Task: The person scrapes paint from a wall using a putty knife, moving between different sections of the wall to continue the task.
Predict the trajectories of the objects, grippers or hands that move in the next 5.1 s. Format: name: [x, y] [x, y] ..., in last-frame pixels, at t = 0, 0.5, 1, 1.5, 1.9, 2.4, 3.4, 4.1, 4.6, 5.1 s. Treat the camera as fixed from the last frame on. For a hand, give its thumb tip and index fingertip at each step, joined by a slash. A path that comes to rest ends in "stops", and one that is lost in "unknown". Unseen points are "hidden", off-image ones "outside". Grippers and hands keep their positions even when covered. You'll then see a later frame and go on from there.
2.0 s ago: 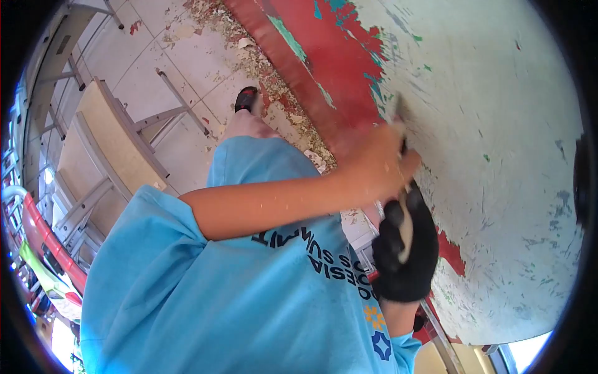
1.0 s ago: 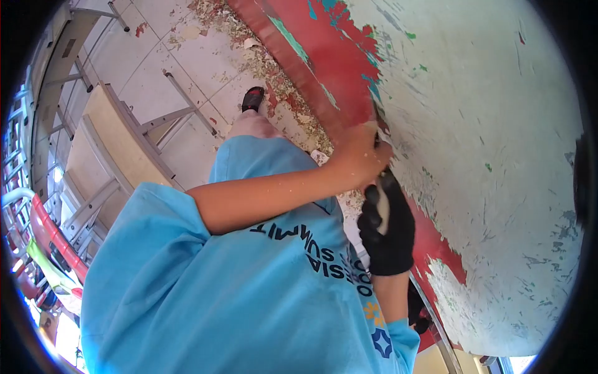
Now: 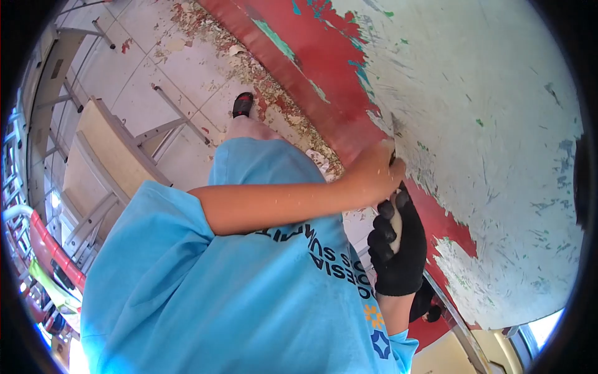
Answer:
metal putty knife with pale handle: [394, 190] [400, 203] [417, 215] [404, 190] [406, 194] [389, 172] [390, 179] [394, 181] [400, 173] [405, 162]
left hand: [401, 167]/[395, 170] [406, 173]/[397, 174] [419, 184]/[411, 187] [408, 172]/[398, 181] [409, 172]/[397, 177] [401, 162]/[389, 168] [395, 152]/[388, 159] [391, 142]/[386, 151] [394, 147]/[390, 147] [396, 146]/[389, 145]
right hand: [409, 198]/[398, 183] [413, 208]/[401, 193] [430, 221]/[417, 213] [423, 200]/[409, 188] [421, 200]/[406, 185] [409, 189]/[396, 174] [404, 185]/[393, 173] [411, 185]/[396, 168] [416, 172]/[403, 169] [417, 185]/[410, 180]

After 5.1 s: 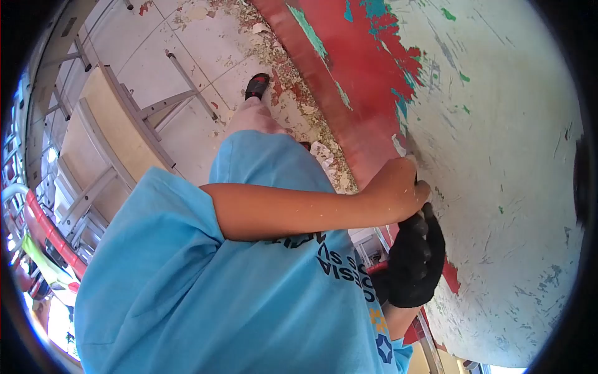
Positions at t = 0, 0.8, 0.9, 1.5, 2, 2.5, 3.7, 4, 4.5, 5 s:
metal putty knife with pale handle: [420, 206] [404, 197] [414, 217] [372, 182] [387, 221] [403, 224] [413, 233] [416, 231] [414, 232] [413, 226]
left hand: [416, 189]/[409, 184] [410, 187]/[401, 183] [410, 194]/[401, 189] [378, 155]/[380, 153] [382, 171]/[381, 178] [419, 198]/[414, 214] [424, 207]/[421, 222] [424, 203]/[423, 220] [423, 201]/[421, 219] [421, 196]/[421, 211]
right hand: [423, 227]/[420, 225] [422, 217]/[407, 207] [427, 227]/[413, 229] [377, 203]/[365, 200] [372, 242]/[374, 228] [387, 243]/[398, 225] [397, 253]/[401, 234] [403, 251]/[408, 233] [402, 250]/[402, 239] [406, 242]/[400, 236]

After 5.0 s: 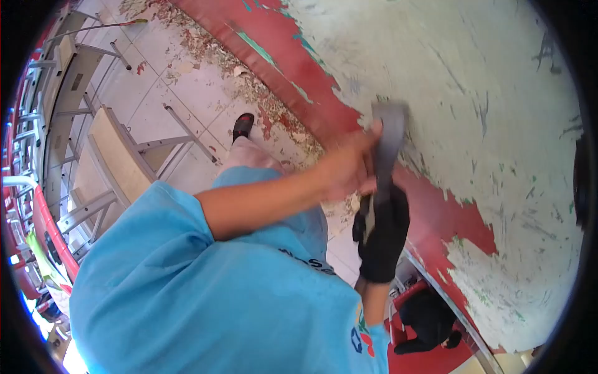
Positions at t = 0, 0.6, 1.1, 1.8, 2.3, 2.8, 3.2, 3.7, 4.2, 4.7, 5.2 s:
metal putty knife with pale handle: [384, 168] [392, 184] [378, 118] [398, 117] [390, 117] [397, 140] [308, 94] [443, 134] [476, 115] [529, 91] [525, 100]
left hand: [373, 123]/[388, 147] [384, 136]/[397, 161] [366, 64]/[388, 101] [377, 43]/[401, 81] [374, 37]/[404, 77] [378, 51]/[398, 96] outside [415, 51]/[440, 108] [476, 1]/[477, 68] unknown
right hand: [383, 192]/[374, 188] [385, 204]/[379, 201] [382, 163]/[369, 158] [395, 158]/[375, 157] [392, 153]/[374, 149] [394, 167]/[373, 159] [327, 150]/[316, 145] [429, 208]/[408, 165] [458, 176]/[409, 156] [522, 168]/[454, 139] [504, 171]/[442, 152]

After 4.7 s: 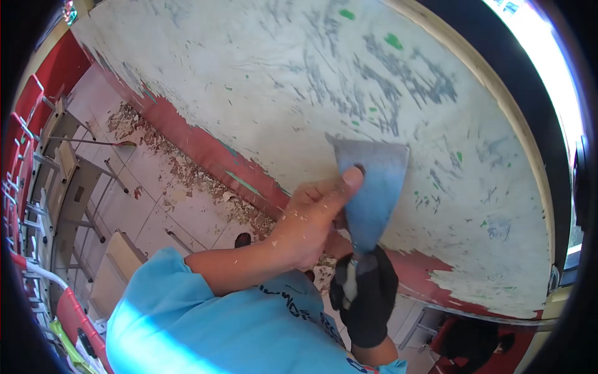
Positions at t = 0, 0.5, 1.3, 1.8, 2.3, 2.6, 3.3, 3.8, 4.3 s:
metal putty knife with pale handle: [367, 220] [367, 223] [356, 218] [327, 247] [390, 253] [393, 246] [398, 253] [398, 252] [410, 236]
left hand: [334, 150]/[356, 170] [356, 169]/[371, 194] [347, 157]/[354, 179] [310, 204]/[318, 212] [389, 237]/[396, 241] [399, 221]/[403, 234] [408, 221]/[406, 239] [409, 228]/[404, 242] [418, 191]/[421, 211]
right hand: [369, 247]/[350, 245] [368, 249]/[349, 250] [357, 239]/[337, 244] [332, 274]/[323, 270] [387, 278]/[372, 267] [390, 269]/[374, 272] [391, 271]/[376, 271] [391, 274]/[376, 275] [406, 260]/[386, 272]

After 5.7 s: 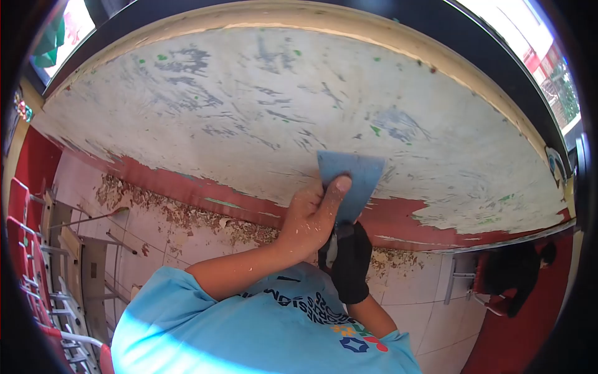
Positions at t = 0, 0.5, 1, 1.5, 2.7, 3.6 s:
metal putty knife with pale handle: [349, 206] [353, 210] [362, 197] [340, 227] [338, 284] [374, 243]
left hand: [348, 181]/[349, 200] [355, 179]/[350, 201] [368, 162]/[358, 184] [332, 192]/[344, 204] [321, 263]/[322, 257] [347, 212]/[367, 208]
right hand: [346, 224]/[336, 226] [348, 224]/[332, 229] [348, 214]/[335, 220] [339, 253]/[335, 244] [347, 309]/[350, 291] [380, 282]/[376, 250]

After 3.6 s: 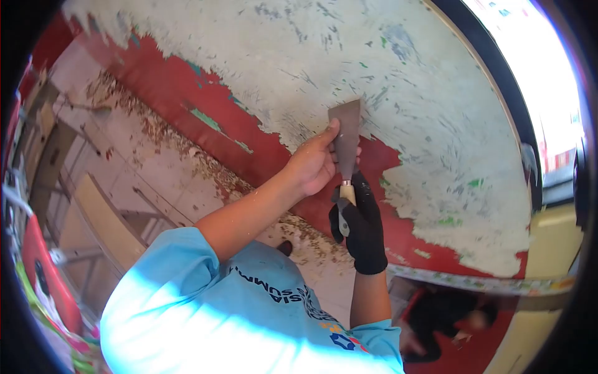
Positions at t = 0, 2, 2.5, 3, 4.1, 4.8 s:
metal putty knife with pale handle: [347, 163] [359, 130] [349, 152] [339, 149] [328, 164] [311, 152]
left hand: [333, 122]/[349, 133] [335, 101]/[355, 114] [325, 122]/[345, 131] [323, 126]/[341, 133] [300, 139]/[316, 148] [290, 131]/[308, 138]
right hand: [342, 201]/[346, 171] [365, 158]/[362, 159] [343, 180]/[348, 172] [340, 177]/[343, 172] [331, 182]/[327, 182] [319, 172]/[318, 172]

